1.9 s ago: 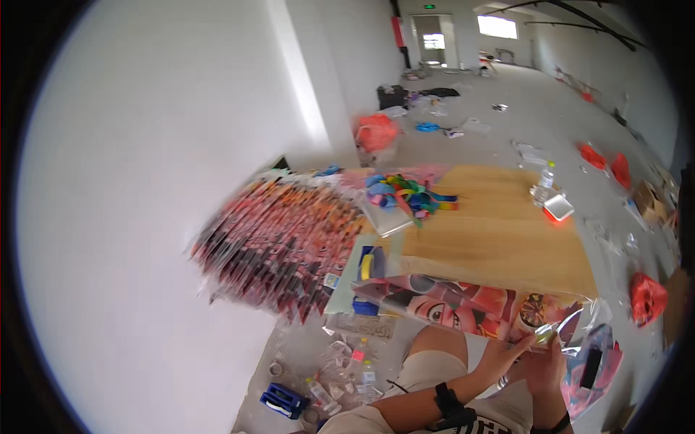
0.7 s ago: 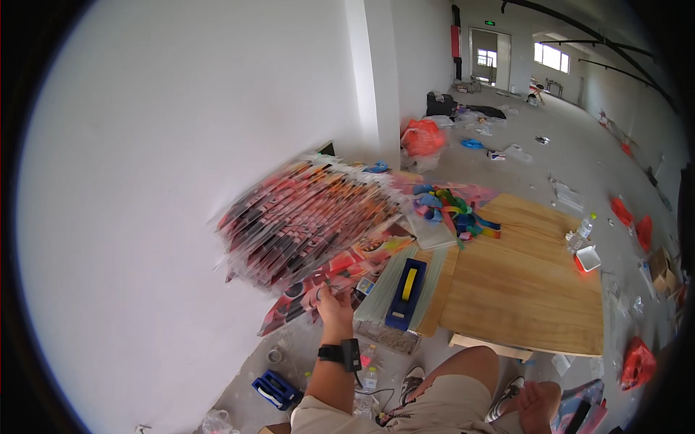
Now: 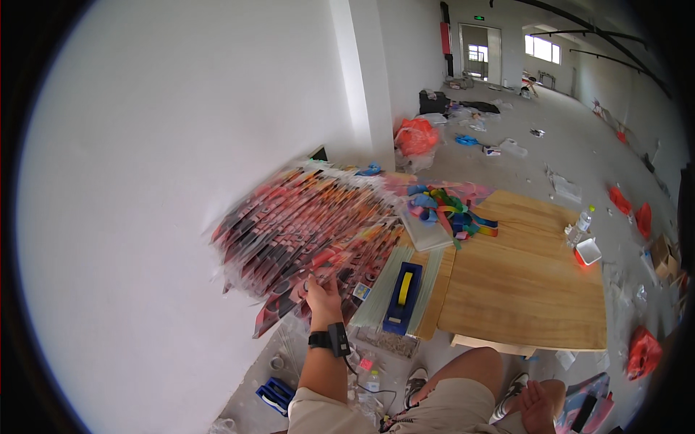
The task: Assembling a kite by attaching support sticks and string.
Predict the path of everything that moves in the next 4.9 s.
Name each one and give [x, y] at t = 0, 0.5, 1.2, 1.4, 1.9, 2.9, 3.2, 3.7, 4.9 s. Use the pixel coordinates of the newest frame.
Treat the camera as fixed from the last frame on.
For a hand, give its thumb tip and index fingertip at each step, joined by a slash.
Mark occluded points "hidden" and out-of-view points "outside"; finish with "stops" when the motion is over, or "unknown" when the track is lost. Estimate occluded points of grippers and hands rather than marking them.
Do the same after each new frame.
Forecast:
folded kite in clear plastic sleeve: [321, 271] [301, 253] [321, 237] [328, 230] [315, 233] hidden hidden hidden hidden
left hand: [308, 275]/[316, 272] [295, 261]/[295, 266] [316, 237]/[306, 249] [320, 238]/[307, 250] [295, 238]/[303, 239] [320, 245]/[335, 239] [378, 312]/[397, 309] [431, 351]/[453, 349] [441, 370]/[462, 367]

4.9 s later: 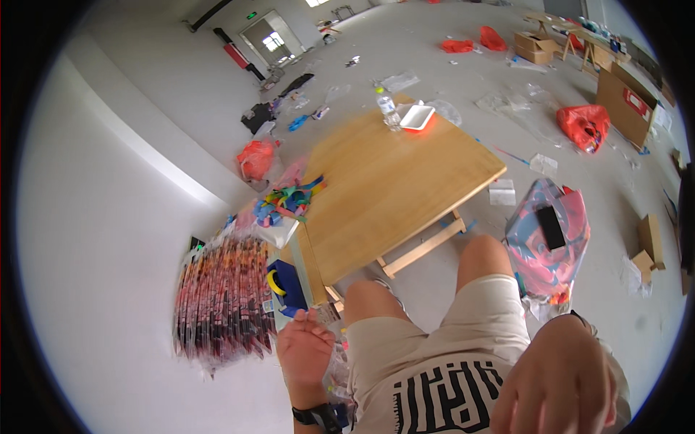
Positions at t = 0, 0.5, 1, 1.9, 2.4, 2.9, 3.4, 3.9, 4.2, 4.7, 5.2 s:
pink cartoon-printed kite sheet: [547, 239] [547, 239] [547, 239] [547, 239] [549, 231] [547, 227] [547, 224] stops
left hand: [289, 323]/[300, 312] [326, 308]/[331, 303] [332, 294]/[338, 290] [509, 254]/[506, 246] [509, 247]/[509, 242] [514, 234]/[505, 229] [523, 229]/[518, 230] [536, 244]/[539, 240] [536, 244]/[538, 241] [536, 240]/[533, 240] [539, 238]/[537, 235]
right hand: [613, 416]/outside [462, 245]/[452, 252] [517, 229]/[505, 230] [535, 290]/[538, 265] [543, 277]/[538, 267] [543, 277]/[538, 267] [543, 276]/[539, 267] [548, 243]/[545, 244] [551, 246]/[547, 249] [547, 245]/[545, 243] [543, 243]/[543, 236]

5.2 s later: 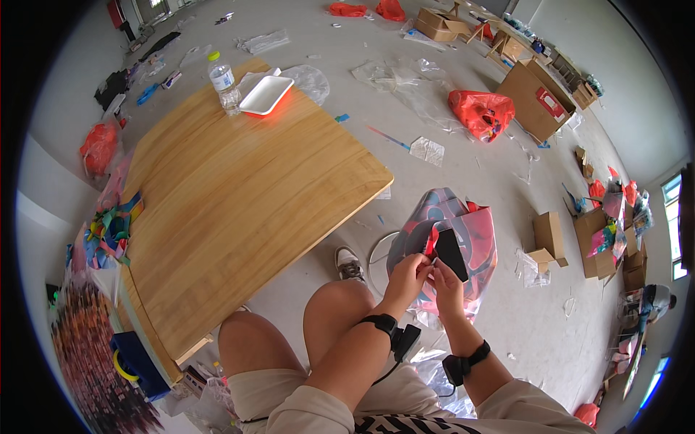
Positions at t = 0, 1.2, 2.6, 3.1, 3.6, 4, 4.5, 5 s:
pink cartoon-printed kite sheet: [445, 251] [442, 251] [443, 258] [474, 273] [492, 341] outside [167, 422] hidden
left hand: [430, 267]/[427, 264] [416, 274]/[412, 261] [438, 282]/[429, 281] [488, 333]/[477, 330] outside outside unknown
right hand: [435, 270]/[433, 259] [457, 261]/[454, 263] [474, 237]/[470, 232] [507, 319]/[506, 318] [529, 313]/[526, 314] [497, 321]/[494, 317] [309, 350]/[299, 324] [267, 396]/[247, 346]

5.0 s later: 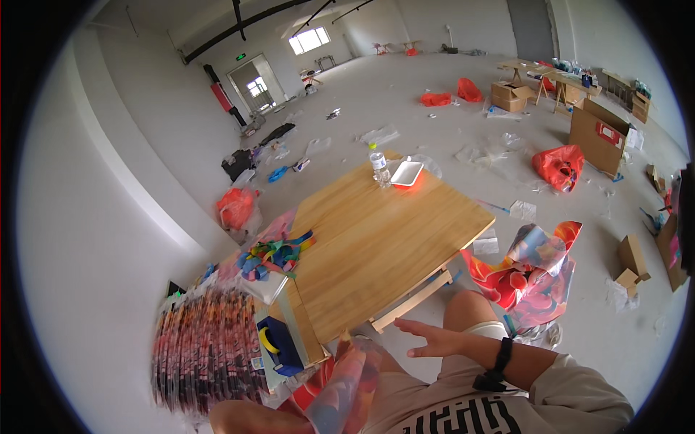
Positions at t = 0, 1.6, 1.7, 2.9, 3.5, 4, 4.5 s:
pink cartoon-printed kite sheet: [342, 391] [352, 398] [357, 398] [336, 336] [335, 303] [370, 262] [376, 260]
left hand: [282, 406]/[295, 378] [312, 428]/[313, 408] [312, 430]/[313, 410] [266, 310]/[255, 283] [270, 265]/[261, 247] [372, 282]/[365, 260] [371, 292]/[362, 273]
right hand: [407, 354]/[399, 321] [385, 402]/[363, 402] [382, 407]/[358, 403] [444, 299]/[435, 285] [419, 297]/[415, 297] [431, 213]/[433, 211] [418, 247]/[405, 232]

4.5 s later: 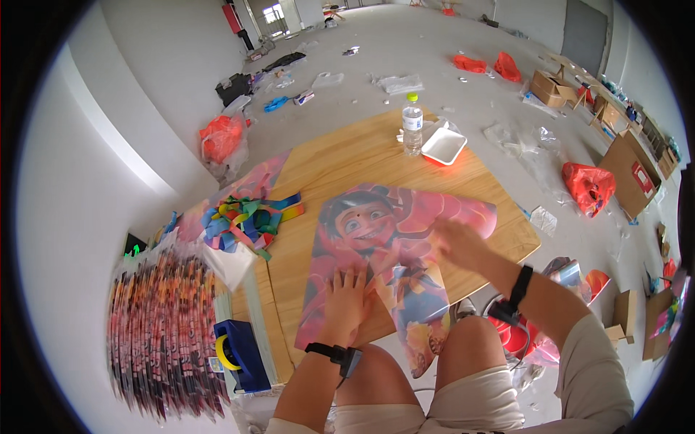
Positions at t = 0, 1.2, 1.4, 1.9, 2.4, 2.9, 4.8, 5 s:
pink cartoon-printed kite sheet: [386, 255] [395, 247] [391, 247] [387, 243] [393, 243] [391, 246] [393, 261] [393, 261]
left hand: [369, 295]/[363, 268] [406, 286]/[402, 260] [406, 285]/[401, 260] [409, 286]/[401, 260] [355, 229]/[351, 211] [343, 198]/[347, 191] [398, 312]/[394, 314] [392, 322]/[387, 319]
right hand: [443, 251]/[432, 227] [426, 306]/[422, 281] [427, 301]/[423, 277] [416, 298]/[410, 268] [411, 307]/[399, 277] [409, 309]/[396, 280] [471, 367]/[465, 365] [481, 362]/[473, 360]

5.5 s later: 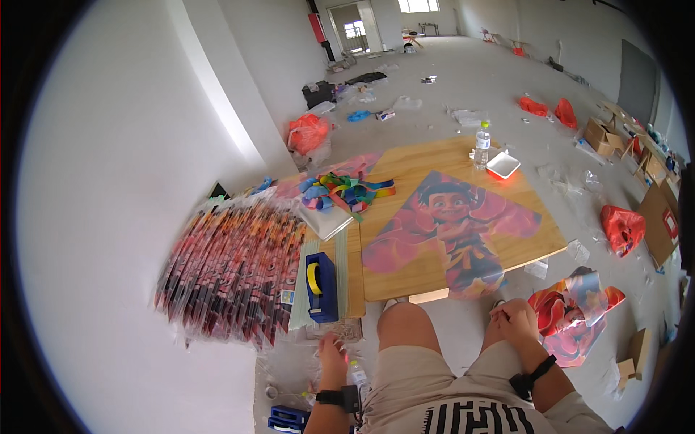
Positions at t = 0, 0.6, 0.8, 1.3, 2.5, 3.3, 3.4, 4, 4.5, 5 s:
thin white kite stick: hidden hidden hidden hidden [517, 274] [504, 267] [504, 267] [485, 271] [478, 260] [484, 260]
left hand: [335, 332]/[337, 330] [348, 316]/[351, 323] [348, 316]/[350, 324] [347, 314]/[348, 323] [440, 352]/[438, 359] [347, 333]/[345, 330] [348, 332]/[345, 328] [341, 326]/[338, 323] stops
right hand: [501, 315]/[495, 315] [500, 316]/[491, 314] [503, 317]/[494, 314] [499, 317]/[493, 316] [459, 341]/[452, 343] [468, 336]/[462, 339] [469, 334]/[463, 337] [459, 335]/[454, 336] [456, 331]/[450, 332] [453, 331]/[447, 332]

